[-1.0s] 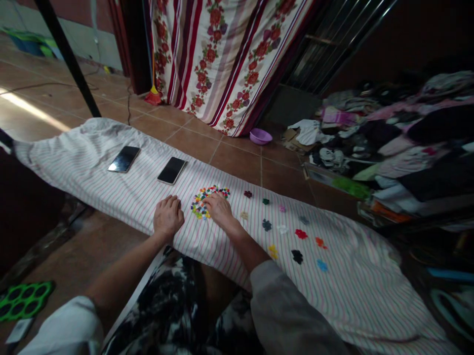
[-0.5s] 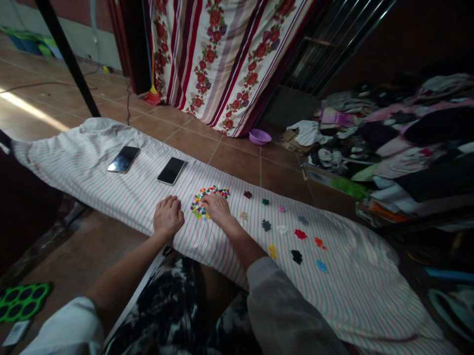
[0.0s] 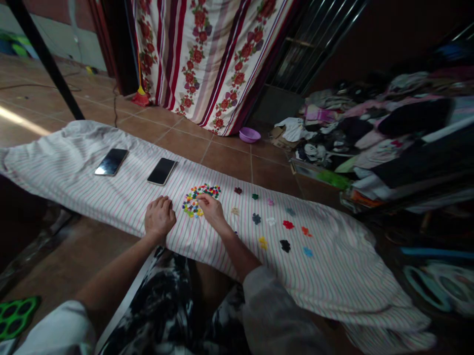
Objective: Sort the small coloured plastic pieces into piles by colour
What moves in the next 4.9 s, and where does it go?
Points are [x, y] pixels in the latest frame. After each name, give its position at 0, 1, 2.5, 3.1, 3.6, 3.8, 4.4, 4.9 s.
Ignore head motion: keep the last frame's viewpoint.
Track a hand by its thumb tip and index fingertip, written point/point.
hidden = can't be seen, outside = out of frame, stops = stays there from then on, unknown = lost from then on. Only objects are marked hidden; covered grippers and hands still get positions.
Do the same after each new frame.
small grey plastic piece: [198, 198] [251, 224] [292, 212] hidden hidden hidden hidden hidden
right hand: [199, 201]/[195, 199] [251, 226]/[249, 220] [295, 214]/[291, 211] [282, 206]/[277, 202] [201, 220]/[195, 218] [199, 220]/[192, 216] [201, 207]/[197, 203] [198, 207]/[198, 200]

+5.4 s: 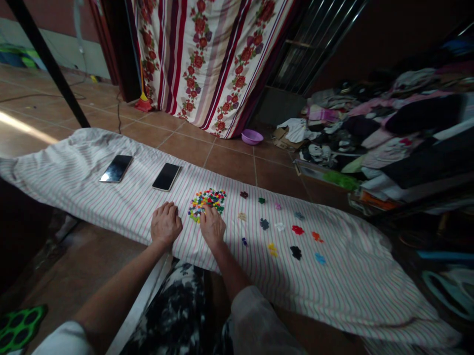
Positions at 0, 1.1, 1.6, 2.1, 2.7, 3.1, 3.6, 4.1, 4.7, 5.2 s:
small grey-blue plastic piece: hidden hidden [217, 211] [209, 212] [207, 212] [209, 213] [213, 220] [248, 224] [268, 229] [266, 228]

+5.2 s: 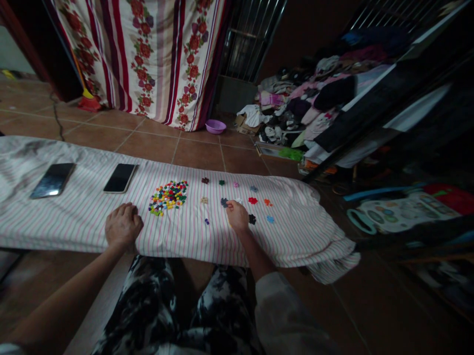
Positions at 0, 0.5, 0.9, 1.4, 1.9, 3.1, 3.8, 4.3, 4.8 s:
small dark grey plastic piece: hidden hidden hidden hidden hidden hidden [154, 198] [162, 195] [202, 197]
right hand: [230, 209]/[226, 205] [228, 209]/[227, 205] [228, 208]/[224, 207] [231, 207]/[226, 206] [230, 207]/[225, 206] [158, 202]/[152, 204] [157, 200]/[153, 200] [164, 200]/[161, 197] [204, 201]/[200, 198]

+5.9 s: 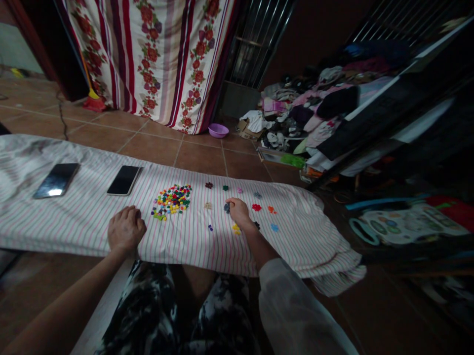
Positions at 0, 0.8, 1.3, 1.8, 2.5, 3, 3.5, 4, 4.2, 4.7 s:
small pink plastic piece: hidden hidden hidden hidden hidden [157, 208] [161, 209] [174, 208] [197, 199] [245, 191]
right hand: [232, 204]/[225, 203] [233, 204]/[225, 201] [197, 205]/[190, 205] [160, 217]/[153, 219] [162, 206]/[157, 208] [160, 211]/[158, 213] [162, 209]/[161, 211] [176, 210]/[175, 209] [199, 203]/[196, 201] [247, 193]/[244, 190]

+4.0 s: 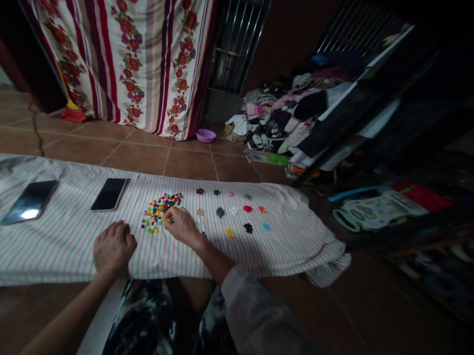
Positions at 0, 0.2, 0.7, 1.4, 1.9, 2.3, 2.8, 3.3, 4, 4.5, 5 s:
small pink plastic piece: [165, 218] [189, 207] [235, 193] [234, 194] hidden hidden hidden hidden hidden hidden hidden
small white plastic piece: hidden hidden hidden hidden hidden hidden hidden [144, 209] [147, 204] [162, 207] [193, 218]
right hand: [167, 220]/[166, 219] [190, 210]/[188, 208] [237, 195]/[235, 193] [237, 196]/[232, 194] [236, 196]/[233, 192] [217, 191]/[213, 188] [162, 207]/[156, 207] [147, 210]/[144, 212] [147, 205]/[147, 203] [163, 208]/[164, 205] [191, 219]/[193, 216]

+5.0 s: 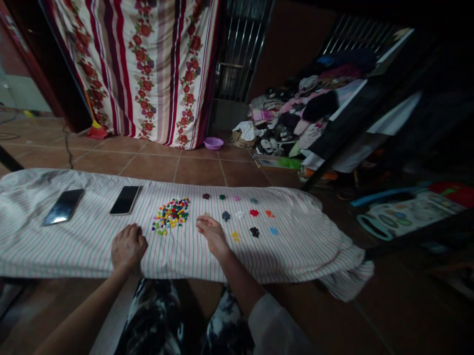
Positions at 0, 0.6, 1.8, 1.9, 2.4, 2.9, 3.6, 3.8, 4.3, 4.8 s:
small white plastic piece: [198, 221] [232, 219] [232, 220] hidden hidden hidden hidden hidden hidden hidden
small pale plastic piece: hidden hidden hidden hidden hidden hidden [163, 208] [164, 207] [171, 206] [205, 212]
right hand: [196, 222]/[198, 220] [233, 221]/[231, 218] [233, 222]/[231, 222] [234, 222]/[232, 222] [196, 220]/[191, 220] [170, 211]/[163, 212] [166, 209]/[162, 211] [167, 209]/[162, 210] [171, 208]/[171, 206] [206, 211]/[206, 209]

